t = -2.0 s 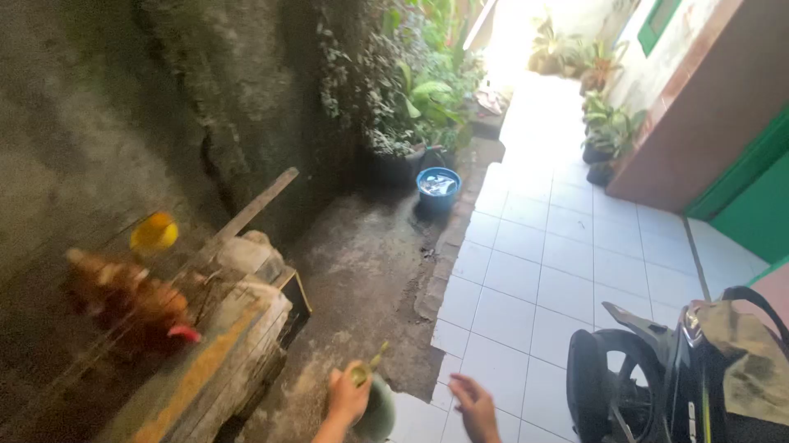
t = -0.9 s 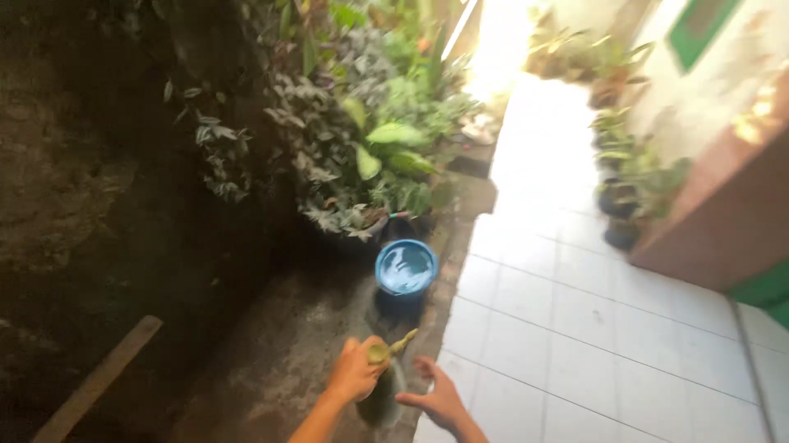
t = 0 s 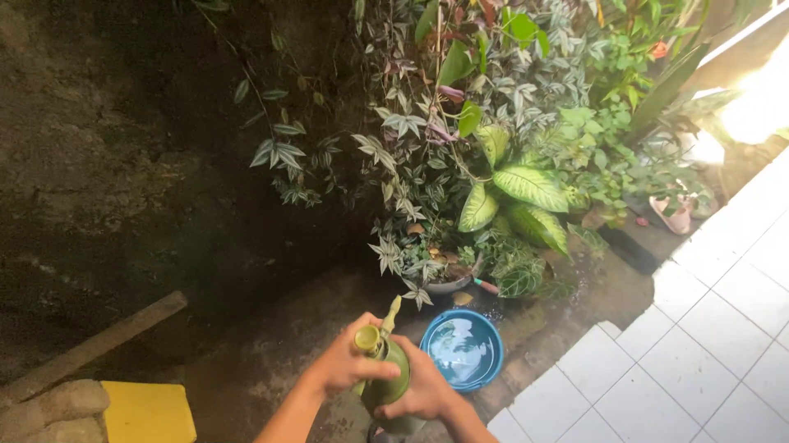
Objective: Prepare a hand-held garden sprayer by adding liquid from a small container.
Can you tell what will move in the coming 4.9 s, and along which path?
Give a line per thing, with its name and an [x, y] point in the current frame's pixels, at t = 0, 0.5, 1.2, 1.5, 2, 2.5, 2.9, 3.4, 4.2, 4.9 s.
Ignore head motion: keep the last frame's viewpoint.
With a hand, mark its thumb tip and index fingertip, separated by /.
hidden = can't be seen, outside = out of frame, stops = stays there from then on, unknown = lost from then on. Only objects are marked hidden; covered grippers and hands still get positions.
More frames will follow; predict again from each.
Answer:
green sprayer bottle: [388, 384] [388, 334] [416, 249] [415, 245] [401, 238] [398, 245] [396, 251] [399, 245] [404, 236] [411, 237]
green sprayer pump head with tube: [372, 346] [372, 289] [404, 220] [398, 220] [388, 207] [373, 234] [380, 226] [395, 212] [383, 218] [400, 207]
left hand: [394, 373]/[389, 337] [389, 307]/[394, 290] [423, 229]/[418, 219] [416, 217]/[403, 218] [410, 239]/[364, 212] [410, 239]/[395, 245] [363, 212]/[366, 234] [404, 222]/[402, 225] [387, 255]/[393, 251] [402, 240]/[403, 188]
right hand: [381, 412]/[380, 339] [385, 353]/[380, 281] [401, 270]/[413, 215] [391, 265]/[416, 221] [383, 252]/[411, 210] [384, 283]/[385, 248] [390, 276]/[398, 224] [389, 272]/[405, 221] [394, 266]/[411, 214] [395, 256]/[413, 207]

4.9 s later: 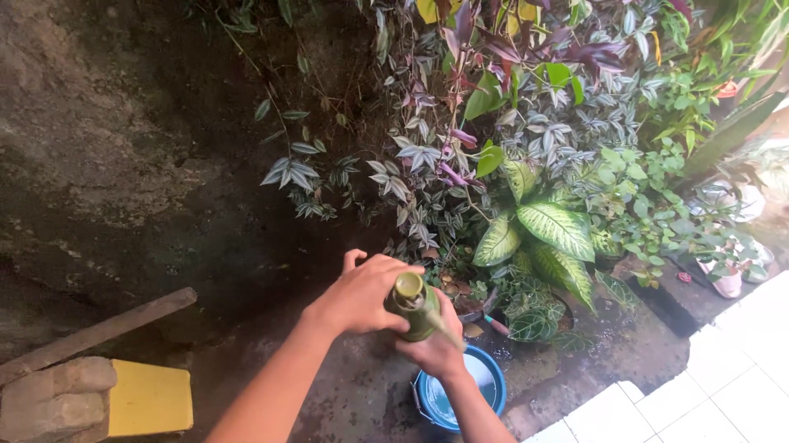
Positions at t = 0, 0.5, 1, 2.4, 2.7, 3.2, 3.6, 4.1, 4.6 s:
green sprayer bottle: [418, 319] [413, 311] [413, 317] [411, 306] [400, 319] [381, 336] [382, 331] [394, 328] [391, 325]
green sprayer pump head with tube: [411, 294] [400, 284] [399, 292] [245, 312] [307, 334] [356, 363] [353, 337] [359, 332] [356, 331]
left hand: [403, 332]/[420, 273] [426, 291]/[392, 283] [392, 332]/[393, 257] [230, 319]/[242, 319] [304, 340]/[306, 346] [356, 362]/[357, 369] [350, 336]/[355, 342] [356, 333]/[361, 339] [357, 342]/[353, 355]
right hand: [396, 336]/[429, 286] [389, 330]/[433, 282] [394, 337]/[424, 285] [395, 328]/[424, 279] [384, 342]/[410, 291] [373, 355]/[388, 318] [374, 345]/[387, 314] [389, 342]/[402, 314] [388, 340]/[408, 311]

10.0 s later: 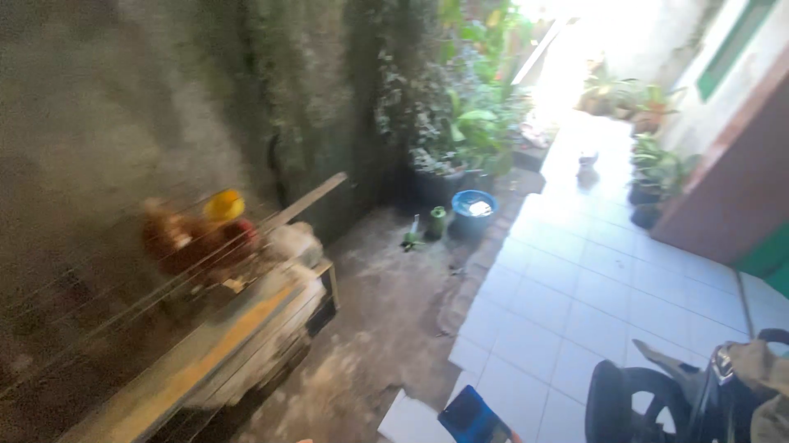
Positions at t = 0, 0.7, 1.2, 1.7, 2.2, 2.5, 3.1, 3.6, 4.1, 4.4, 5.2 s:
dark blue cut-bottle scoop: hidden [496, 282] [496, 195] [477, 200] [460, 211] [458, 209] [450, 213] [442, 197] [426, 197] [424, 196] [422, 190]

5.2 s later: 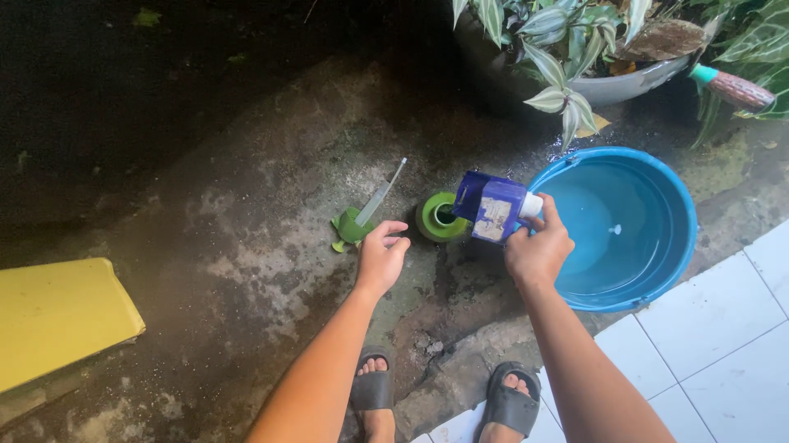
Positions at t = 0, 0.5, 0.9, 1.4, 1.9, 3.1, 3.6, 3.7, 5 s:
dark blue cut-bottle scoop: [492, 207] [533, 204] [612, 249] [577, 238] [548, 217] [489, 209] [562, 209] [589, 221] [530, 211]
right hand: [524, 230]/[537, 193] [546, 233]/[569, 210] [626, 274]/[653, 255] [586, 275]/[596, 254] [561, 250]/[572, 219] [527, 225]/[533, 187] [572, 246]/[598, 216] [589, 257]/[619, 231] [552, 242]/[563, 211]

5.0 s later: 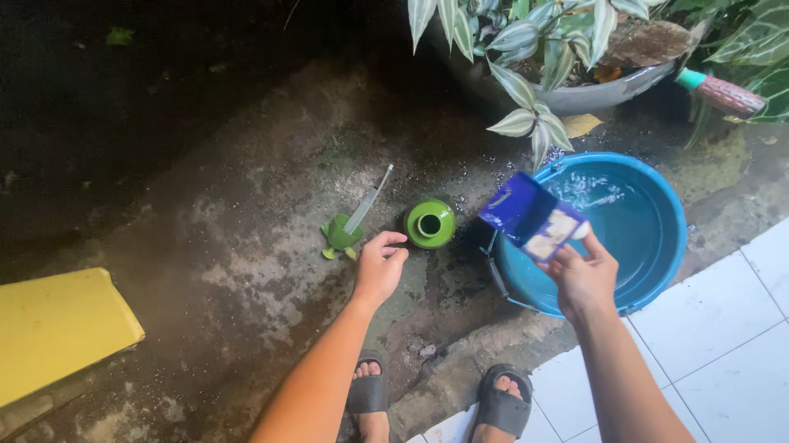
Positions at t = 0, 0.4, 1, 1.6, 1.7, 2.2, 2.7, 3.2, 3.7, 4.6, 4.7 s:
dark blue cut-bottle scoop: [534, 218] [492, 216] [493, 219] [579, 228] [610, 249] [566, 252] [562, 215] [508, 207] [498, 211] [606, 257] [588, 255]
right hand: [555, 250]/[566, 218] [517, 240]/[530, 204] [527, 237]/[539, 201] [583, 262]/[618, 240] [611, 283]/[648, 263] [576, 283]/[586, 266] [569, 256]/[579, 223] [529, 233]/[547, 204] [526, 230]/[548, 196] [641, 263]/[644, 262] [609, 269]/[627, 263]

